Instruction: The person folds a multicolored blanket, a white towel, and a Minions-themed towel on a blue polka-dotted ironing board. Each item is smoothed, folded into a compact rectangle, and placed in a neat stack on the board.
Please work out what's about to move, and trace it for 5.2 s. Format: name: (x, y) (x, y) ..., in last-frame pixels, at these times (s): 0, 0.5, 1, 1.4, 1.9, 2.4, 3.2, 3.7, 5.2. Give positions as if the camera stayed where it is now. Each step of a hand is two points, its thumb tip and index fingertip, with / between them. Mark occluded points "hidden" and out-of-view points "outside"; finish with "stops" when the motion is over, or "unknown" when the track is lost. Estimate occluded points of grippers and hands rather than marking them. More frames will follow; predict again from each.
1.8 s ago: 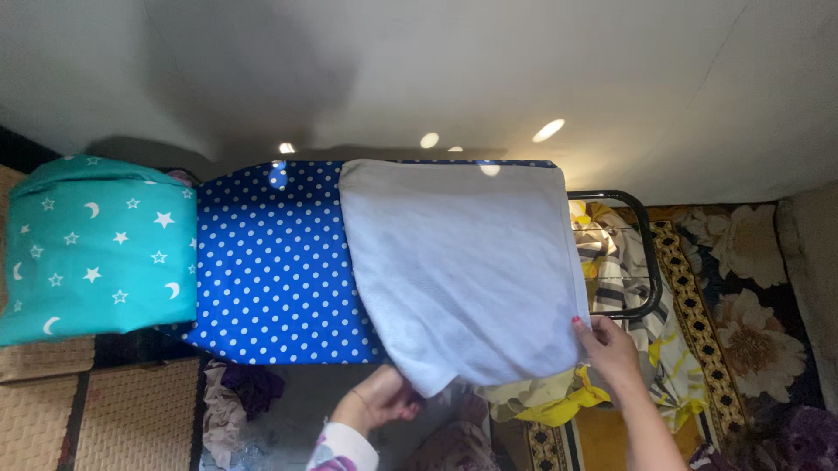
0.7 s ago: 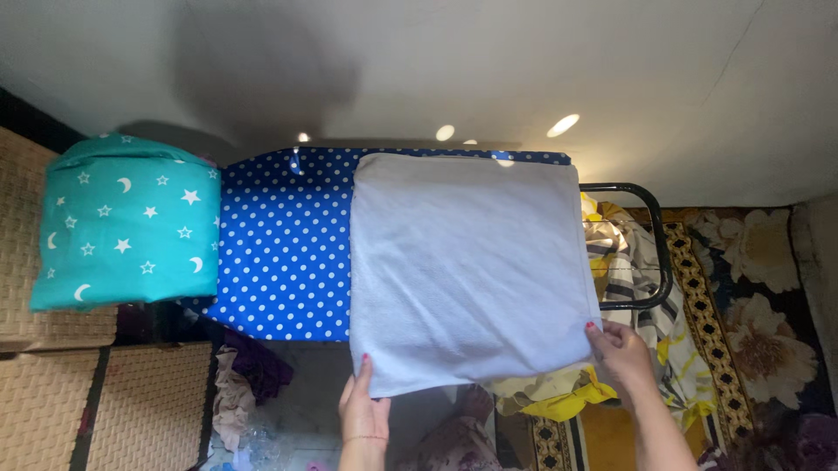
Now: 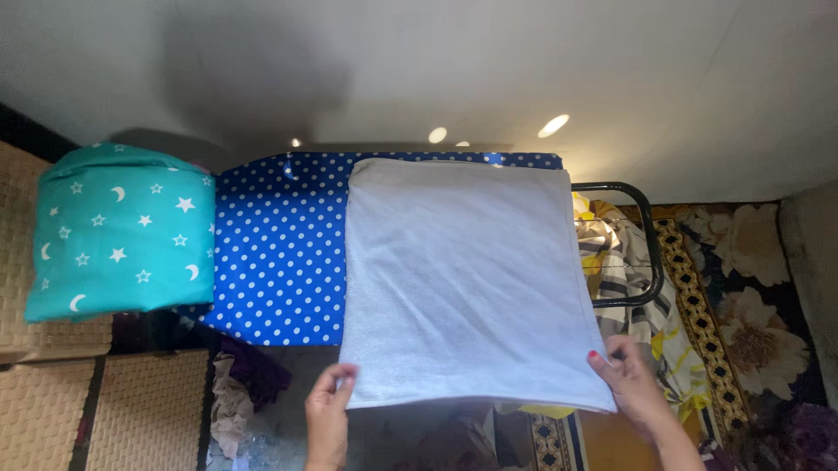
white towel: (469, 285) (469, 263) (472, 230) (469, 231) (463, 234) (461, 234) (458, 236) (487, 226) (556, 216)
left hand: (354, 383)/(352, 366) (334, 367)/(349, 336) (361, 189)/(358, 193) (360, 170)/(357, 180) (353, 236)/(344, 239) (349, 251)/(340, 225) (353, 255)/(329, 255) (423, 247)/(414, 220) (561, 238)/(557, 206)
right hand: (588, 354)/(598, 355) (614, 345)/(603, 318) (588, 185)/(579, 200) (578, 198)/(582, 215) (565, 237)/(580, 256) (558, 232)/(598, 224) (425, 265)/(441, 223) (429, 224)/(427, 214) (570, 219)/(571, 207)

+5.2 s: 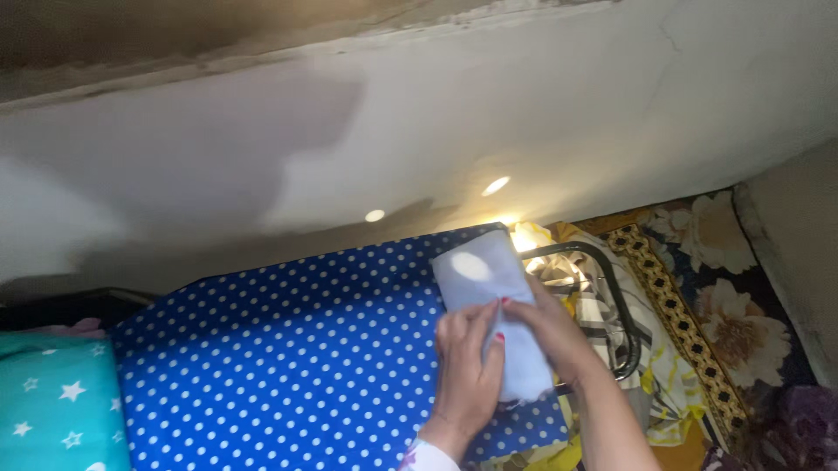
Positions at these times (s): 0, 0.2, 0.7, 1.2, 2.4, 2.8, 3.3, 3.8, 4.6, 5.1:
white towel: (492, 307) (505, 313) (501, 314) (487, 323) (194, 356) (189, 362) (184, 343) stops
left hand: (500, 340)/(489, 301) (516, 328)/(490, 278) (510, 323)/(476, 279) (452, 301)/(452, 294) (144, 369)/(108, 343) (172, 364)/(149, 332) (181, 351)/(173, 330) (457, 344)/(457, 315) (663, 356)/(655, 337) (513, 326)/(485, 320)
right hand: (508, 304)/(510, 281) (524, 295)/(530, 282) (523, 290)/(535, 305) (529, 288)/(528, 289) (209, 336)/(226, 319) (182, 355)/(182, 315) (230, 334)/(246, 298) (564, 357)/(553, 310) (722, 334)/(705, 318) (572, 316)/(575, 296)

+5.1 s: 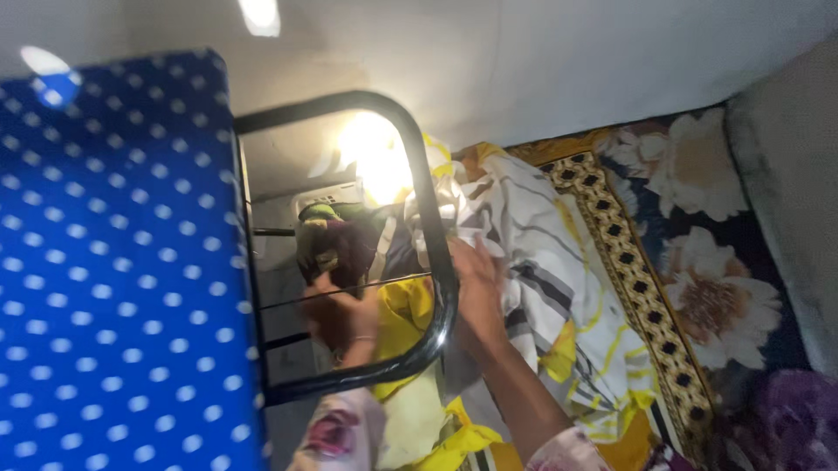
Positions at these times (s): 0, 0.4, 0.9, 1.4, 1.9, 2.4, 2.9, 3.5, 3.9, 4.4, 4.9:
purple-blue cartoon print towel: hidden hidden (464, 244) (490, 238) (502, 250) (804, 258) hidden hidden hidden hidden hidden
white laundry basket full of linens: (439, 294) (432, 297) (495, 295) (517, 325) stops
left hand: (371, 288)/(328, 277) (365, 309)/(318, 309) (428, 298)/(383, 284) (477, 263)/(470, 241) (498, 249)/(497, 251) (790, 258)/(764, 212) unknown
right hand: (426, 277)/(437, 243) (448, 295)/(492, 247) (558, 290)/(581, 268) (511, 276)/(514, 255) (529, 288)/(537, 263) outside/(816, 227) unknown

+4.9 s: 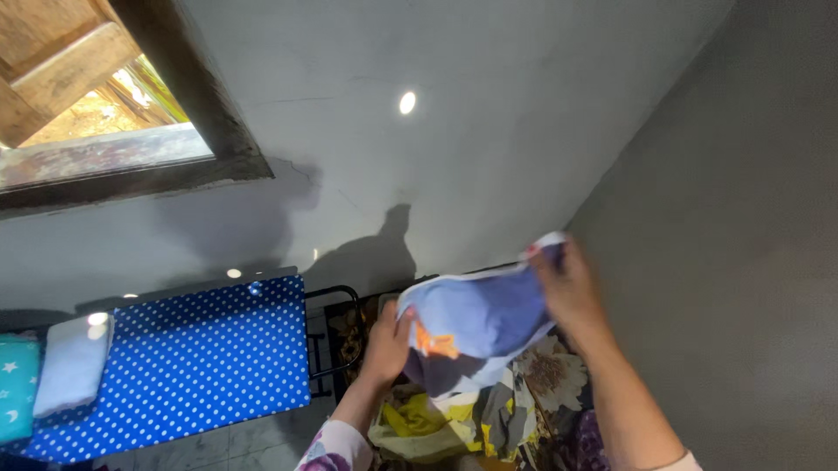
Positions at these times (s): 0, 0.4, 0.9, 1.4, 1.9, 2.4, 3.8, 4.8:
purple-blue cartoon print towel: (474, 321) (487, 334) (500, 318) (481, 333) (527, 317) (477, 345) (453, 360) (468, 357)
left hand: (414, 311)/(410, 309) (477, 288)/(480, 268) (430, 278)/(420, 265) (523, 272)/(521, 264) (414, 317)/(406, 312) (486, 302)/(487, 281) (468, 281)/(467, 287) (478, 297)/(462, 311)
right hand: (530, 251)/(532, 251) (498, 292)/(493, 292) (587, 271)/(558, 278) (506, 279)/(511, 266) (666, 227)/(625, 231) (499, 299)/(497, 293) (457, 341)/(457, 336) (473, 349)/(484, 342)

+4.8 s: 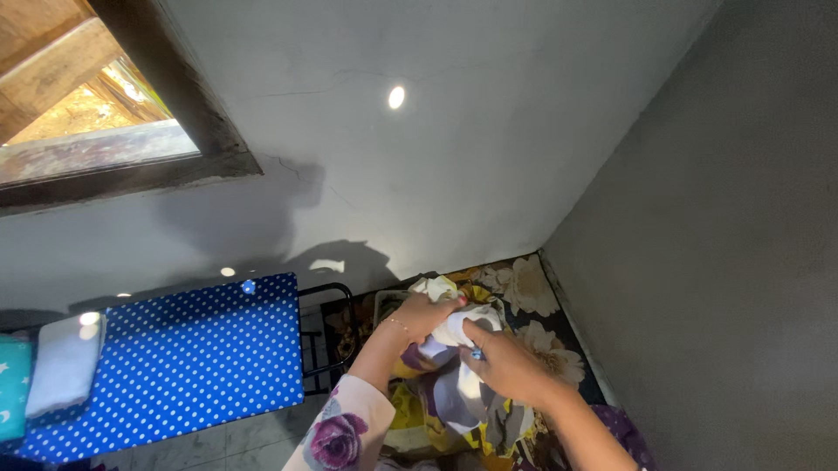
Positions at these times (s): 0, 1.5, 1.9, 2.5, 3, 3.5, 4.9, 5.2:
purple-blue cartoon print towel: (456, 362) (448, 355) (456, 356) (460, 323) (493, 336) (466, 344) (484, 343) (464, 342)
left hand: (465, 303)/(450, 316) (443, 296)/(434, 279) (449, 309)/(431, 289) (427, 356)/(421, 346) (357, 391)/(350, 369) (315, 391)/(321, 379) (435, 305)/(436, 282) (473, 298)/(467, 277)
right hand: (459, 355)/(471, 347) (453, 320)/(451, 315) (454, 303)/(458, 300) (475, 245)/(480, 248) (607, 189)/(609, 199) (619, 213)/(623, 216) (481, 259)/(487, 257) (478, 245)/(482, 246)

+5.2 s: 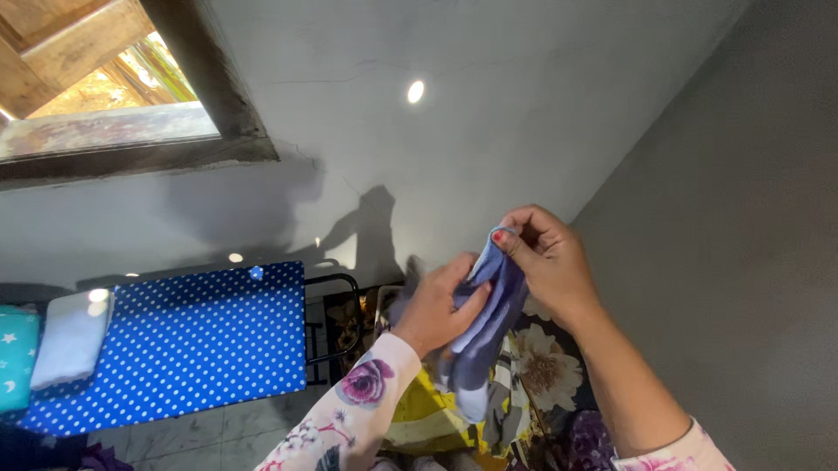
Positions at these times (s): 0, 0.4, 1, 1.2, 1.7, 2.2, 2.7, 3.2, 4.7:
purple-blue cartoon print towel: (478, 327) (474, 308) (455, 306) (449, 316) (499, 314) (474, 304) (439, 372) (462, 367) (461, 333)
left hand: (489, 286)/(484, 266) (421, 298)/(407, 291) (422, 279)/(421, 263) (453, 279)/(457, 260) (359, 301)/(366, 265) (396, 286)/(418, 278) (446, 314)/(438, 301) (442, 310)/(420, 302) (326, 267)/(325, 274)
right hand: (496, 235)/(500, 235) (580, 188)/(576, 188) (509, 248)/(521, 231) (473, 282)/(465, 256) (575, 241)/(569, 232) (511, 275)/(528, 257) (461, 319)/(474, 321) (466, 321)/(468, 324) (587, 291)/(588, 295)

